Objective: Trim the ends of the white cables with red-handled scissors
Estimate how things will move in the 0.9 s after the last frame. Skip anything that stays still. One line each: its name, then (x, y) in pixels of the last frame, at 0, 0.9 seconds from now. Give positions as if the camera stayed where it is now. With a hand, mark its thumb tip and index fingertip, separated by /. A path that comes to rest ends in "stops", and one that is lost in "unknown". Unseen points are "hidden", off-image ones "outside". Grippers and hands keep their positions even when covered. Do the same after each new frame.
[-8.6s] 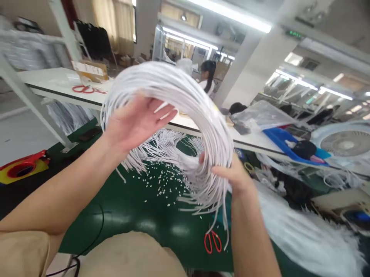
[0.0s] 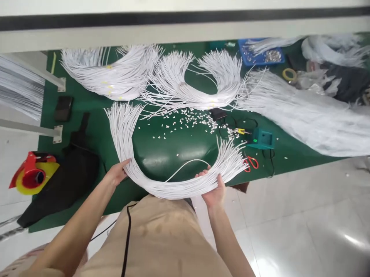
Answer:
long white cable bundle: (171, 189) (189, 174)
left hand: (132, 162)/(134, 160) (180, 127)/(170, 121)
right hand: (221, 173)/(213, 166) (226, 165)/(217, 159)

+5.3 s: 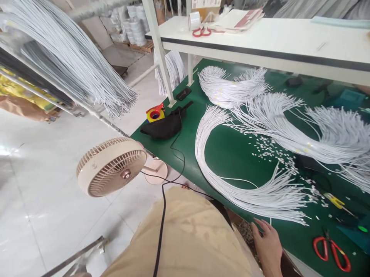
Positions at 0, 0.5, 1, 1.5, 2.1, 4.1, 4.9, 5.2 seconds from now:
long white cable bundle: (223, 189) (223, 189) (223, 189) (215, 181) (217, 178) hidden (292, 192) (303, 204)
red-handled scissors: (330, 246) (330, 246) (338, 260) (339, 266) outside (307, 232) (275, 207) (355, 205)
teal box-shaped device: (357, 229) (357, 229) (357, 229) (357, 229) outside outside stops
right hand: (255, 225)/(256, 222) (331, 260)/(332, 257) (347, 276)/(348, 268) (342, 266)/(341, 265) outside (310, 223)/(301, 231) (282, 211)/(280, 212) (368, 197)/(332, 196)

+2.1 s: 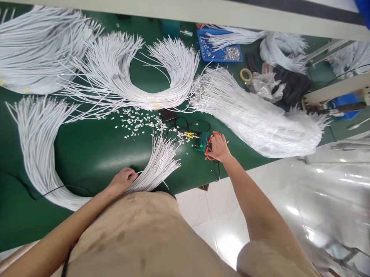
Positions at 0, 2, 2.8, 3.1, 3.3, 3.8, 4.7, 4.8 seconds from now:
long white cable bundle: (78, 202) hidden (40, 247) (74, 236) (85, 232) (71, 236) (69, 227) (70, 227)
red-handled scissors: (209, 146) (166, 179) (144, 179) (144, 168) (117, 180) (97, 194) (107, 193) (108, 192)
teal box-shaped device: (207, 142) (220, 135) stops
right hand: (206, 150)/(210, 141) (159, 178)/(162, 183) (144, 182)/(148, 180) (126, 171)/(125, 175) (68, 201)/(82, 183) (44, 216)/(72, 214) (92, 200)/(110, 203) (95, 198)/(112, 201)

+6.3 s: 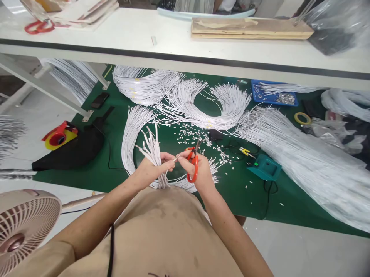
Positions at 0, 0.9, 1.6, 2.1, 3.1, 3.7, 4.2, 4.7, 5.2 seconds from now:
red-handled scissors: (193, 160) (200, 153) (178, 154) (186, 151) (174, 160) (174, 160) (186, 155) stops
left hand: (175, 162)/(176, 163) (173, 155)/(173, 151) (170, 159)/(175, 158) (165, 153)/(167, 150) (167, 155)/(165, 152) (165, 153)/(166, 155) (170, 158)/(166, 169) (170, 158)/(166, 168) (170, 160)/(168, 159)
right hand: (179, 157)/(177, 158) (191, 142)/(189, 138) (167, 153)/(166, 154) (174, 147)/(171, 147) (170, 158)/(175, 163) (173, 158)/(179, 164) (171, 155)/(167, 156) (172, 157)/(170, 156) (172, 156)/(171, 157)

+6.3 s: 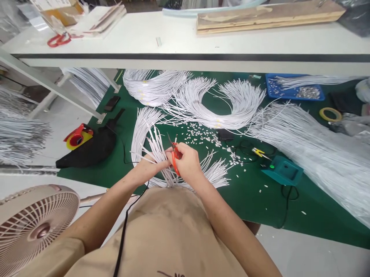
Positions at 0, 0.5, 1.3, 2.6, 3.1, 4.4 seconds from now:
long white cable bundle: (168, 177) (165, 177) (161, 179) (157, 180) (157, 182) (162, 179)
red-handled scissors: (175, 155) (180, 157) (181, 153) (177, 164) (181, 157) (174, 153)
left hand: (175, 159)/(178, 157) (165, 152)/(169, 148) (168, 157)/(167, 149) (166, 157)/(159, 156) (167, 158)/(159, 159) (166, 158)/(167, 151)
right hand: (170, 153)/(166, 154) (171, 158)/(170, 158) (168, 150)/(167, 154) (176, 163)/(180, 168) (169, 156)/(164, 154) (166, 147)/(163, 147)

